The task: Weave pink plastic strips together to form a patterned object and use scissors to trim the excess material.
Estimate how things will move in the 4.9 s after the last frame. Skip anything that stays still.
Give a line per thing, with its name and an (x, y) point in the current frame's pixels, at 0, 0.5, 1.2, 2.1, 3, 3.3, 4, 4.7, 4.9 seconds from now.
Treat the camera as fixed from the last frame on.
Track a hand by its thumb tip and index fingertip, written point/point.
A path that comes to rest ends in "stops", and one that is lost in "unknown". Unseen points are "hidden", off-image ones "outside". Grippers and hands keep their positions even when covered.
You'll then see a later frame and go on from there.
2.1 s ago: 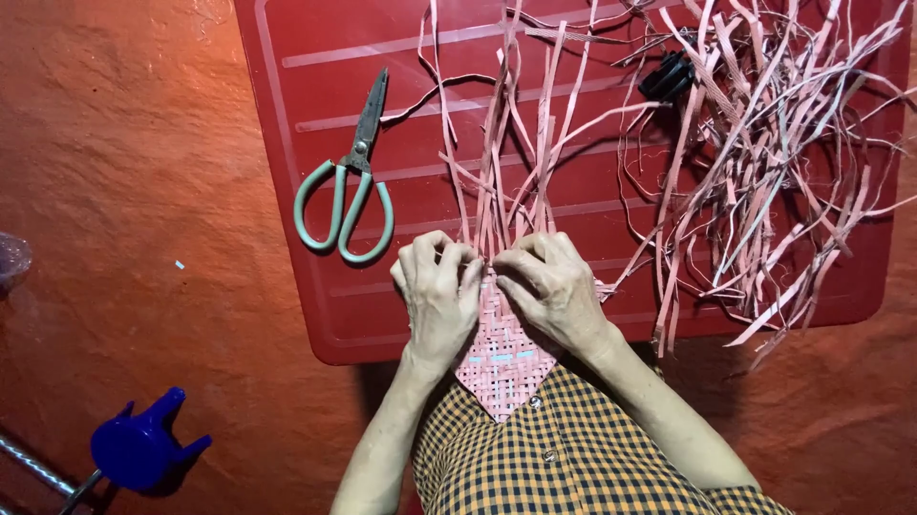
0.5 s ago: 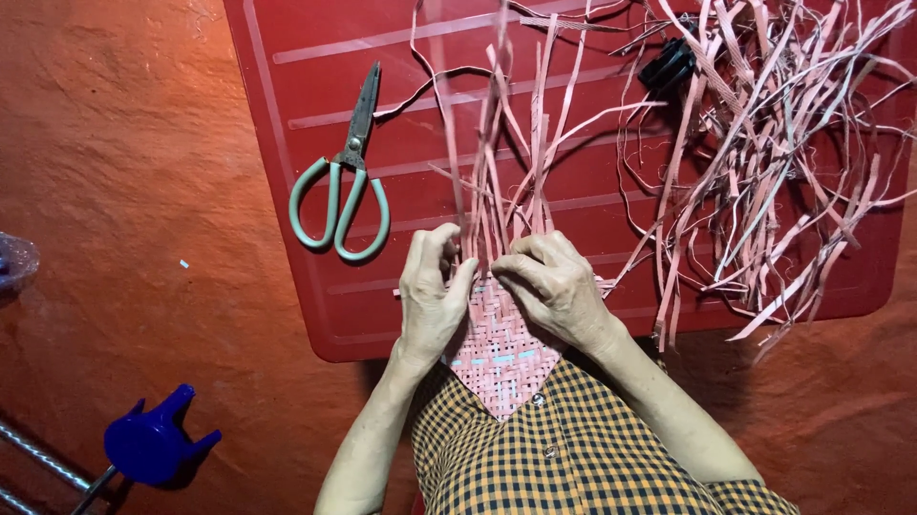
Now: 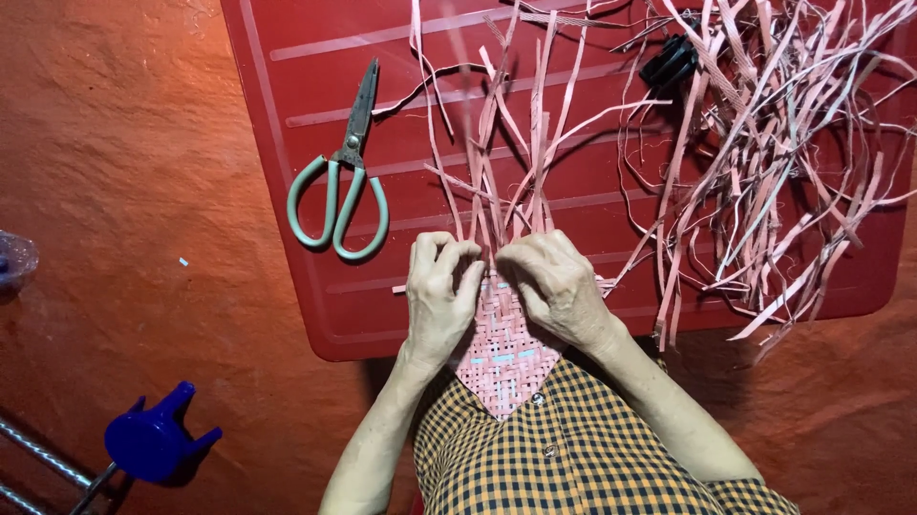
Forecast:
left hand: (479, 264)/(476, 255) (477, 266)/(481, 253) (498, 257)/(493, 251) (449, 299)/(412, 278) (424, 266)/(433, 244) (437, 267)/(442, 266) (464, 296)/(435, 238) (448, 275)/(430, 247) (447, 271)/(444, 249)
right hand: (515, 269)/(498, 256) (521, 258)/(511, 256) (529, 256)/(515, 252) (494, 279)/(491, 270) (465, 279)/(463, 275) stops

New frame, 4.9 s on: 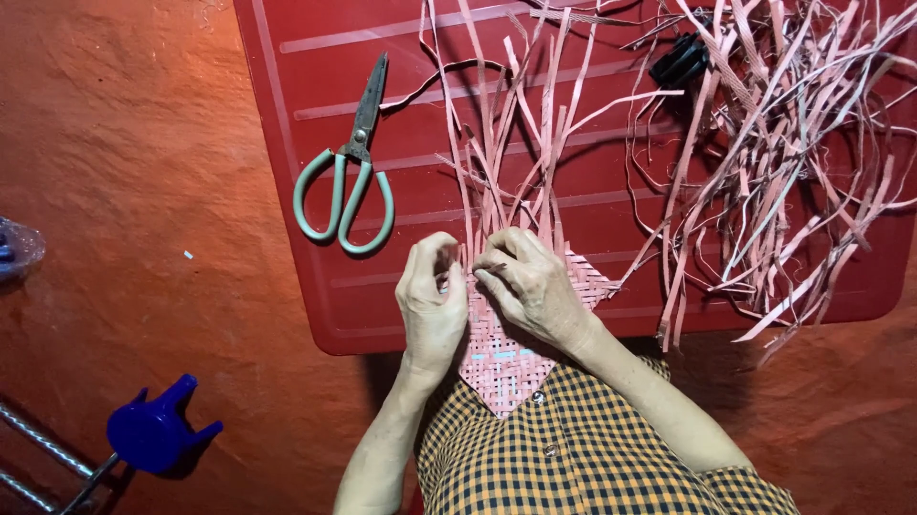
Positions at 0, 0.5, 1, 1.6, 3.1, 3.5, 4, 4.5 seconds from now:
left hand: (454, 263)/(452, 240) (457, 265)/(461, 248) (466, 264)/(467, 260) (468, 289)/(477, 290) (437, 237)/(443, 230) (446, 256)/(439, 236) (457, 268)/(451, 260) (458, 268)/(461, 245)
right hand: (476, 268)/(476, 269) (475, 271)/(473, 269) (478, 269)/(476, 267) (477, 266)/(488, 269) (460, 258)/(489, 272) (482, 260)/(492, 273) stops

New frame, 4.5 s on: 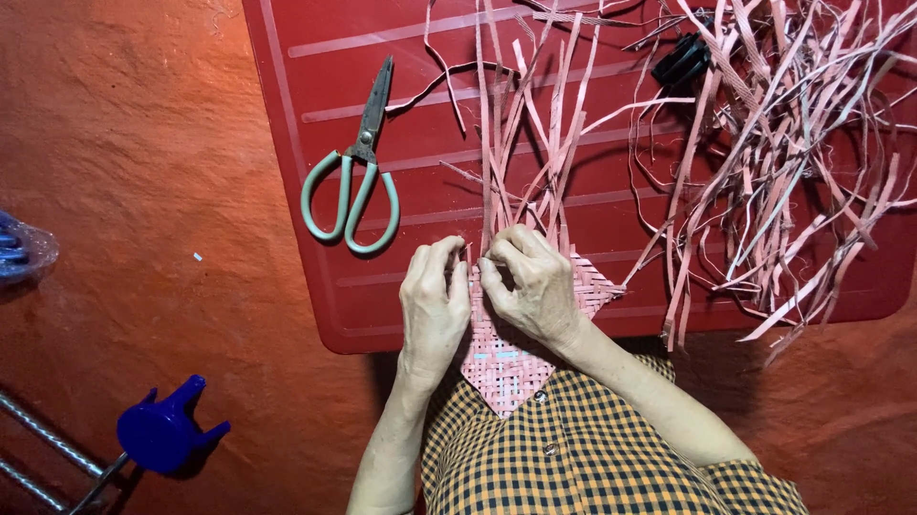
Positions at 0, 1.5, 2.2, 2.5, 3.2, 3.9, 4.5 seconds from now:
left hand: (461, 264)/(464, 241) (462, 298)/(490, 284) (468, 312)/(493, 293) (464, 311)/(493, 285) (460, 253)/(455, 252) (445, 270)/(439, 273) (437, 282)/(410, 250)
right hand: (485, 257)/(495, 267) (478, 267)/(479, 257) (479, 263)/(474, 253) (488, 280)/(485, 260) stops

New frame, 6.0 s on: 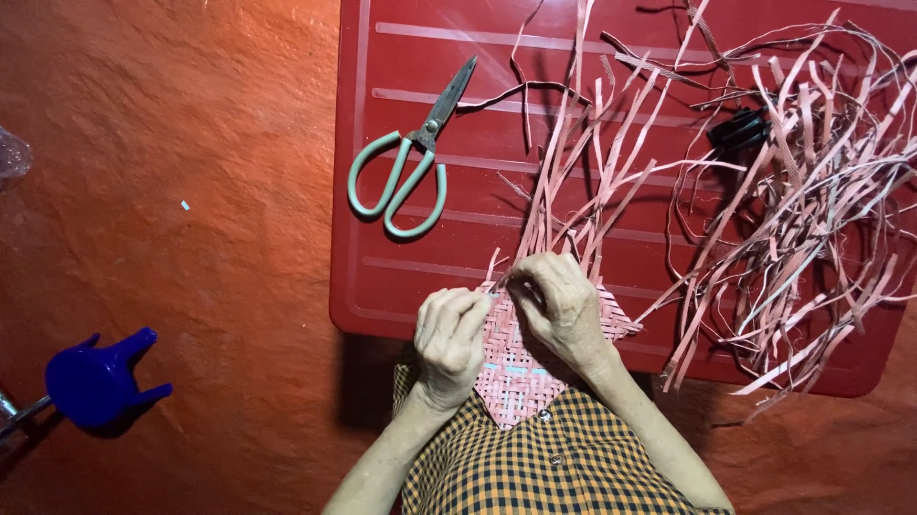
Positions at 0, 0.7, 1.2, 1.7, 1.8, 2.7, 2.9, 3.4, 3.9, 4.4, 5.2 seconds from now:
left hand: (480, 303)/(494, 299) (464, 293)/(482, 288) (494, 297)/(481, 265) (499, 299)/(493, 289) (497, 300)/(491, 294) (482, 295)/(477, 293) (485, 287)/(477, 287) (492, 286)/(483, 279) (491, 277)/(485, 276) (478, 285)/(471, 284) (478, 284)/(481, 283)
right hand: (511, 283)/(513, 277) (506, 290)/(509, 286) (505, 291)/(513, 284) (506, 296)/(511, 290) (506, 296)/(511, 290) (547, 249)/(540, 239) (523, 281)/(518, 265) (518, 287)/(516, 273) (518, 286)/(519, 272) (441, 249)/(408, 193) (441, 198)/(469, 174)

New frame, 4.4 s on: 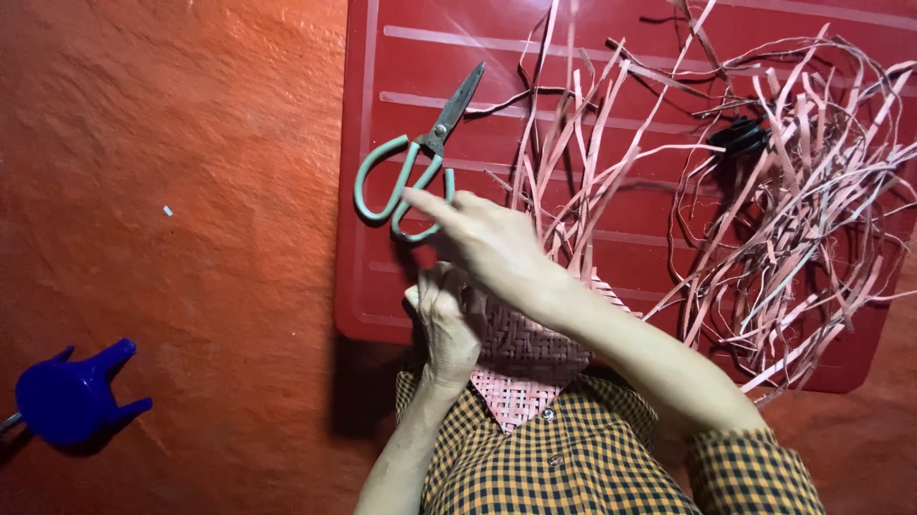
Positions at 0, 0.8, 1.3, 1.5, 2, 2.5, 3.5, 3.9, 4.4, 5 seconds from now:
scissors with mint green handles: (426, 150) (432, 136) (616, 314) (594, 373) (576, 350) (556, 333) (438, 158) (413, 152) stops
left hand: (480, 284)/(473, 283) (480, 283)/(484, 282) (490, 281)/(487, 284) (483, 281)/(484, 286) (486, 279)/(486, 286) (485, 277)/(484, 287) (473, 277)/(462, 254) (469, 277)/(451, 254) (503, 280)/(499, 259) (530, 295)/(523, 273)
right hand: (445, 248)/(414, 192) (443, 198)/(470, 175) (600, 386)/(597, 365) (635, 397)/(591, 400) (585, 363)/(559, 389) (565, 337)/(541, 357) (461, 188)/(466, 146) (431, 183)/(429, 139) (556, 306)/(562, 259) (553, 307)/(554, 273)

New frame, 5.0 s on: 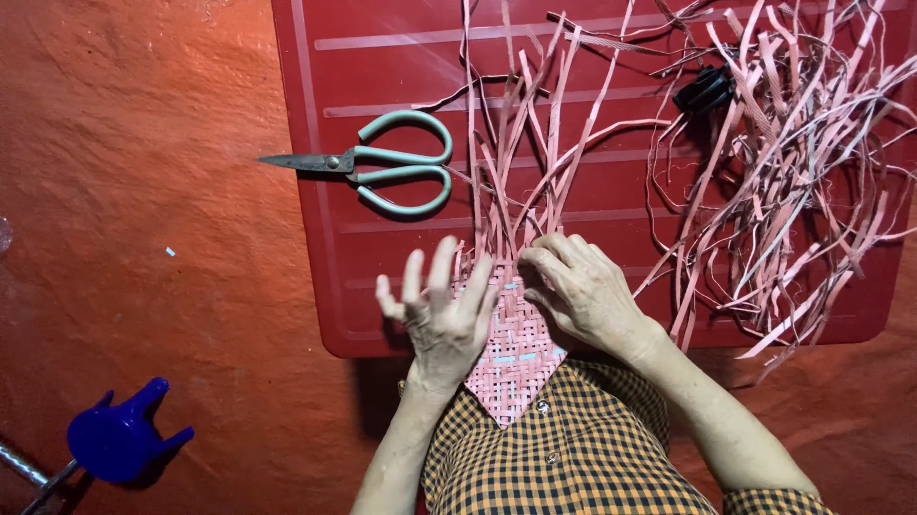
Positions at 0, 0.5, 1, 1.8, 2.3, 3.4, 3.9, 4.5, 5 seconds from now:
left hand: (497, 282)/(486, 260) (502, 281)/(489, 269) (460, 284)/(466, 276) (473, 285)/(468, 266) (463, 285)/(463, 275) (456, 275)/(462, 286) (451, 300)/(466, 280) (459, 281)/(458, 267) (464, 284)/(465, 269)
right hand: (524, 290)/(518, 256) (525, 293)/(524, 267) (525, 287)/(504, 263) (528, 288)/(503, 267) (527, 291)/(504, 270) (478, 293)/(471, 279) (479, 287)/(474, 285) (480, 281)/(475, 281) (513, 274)/(501, 257)

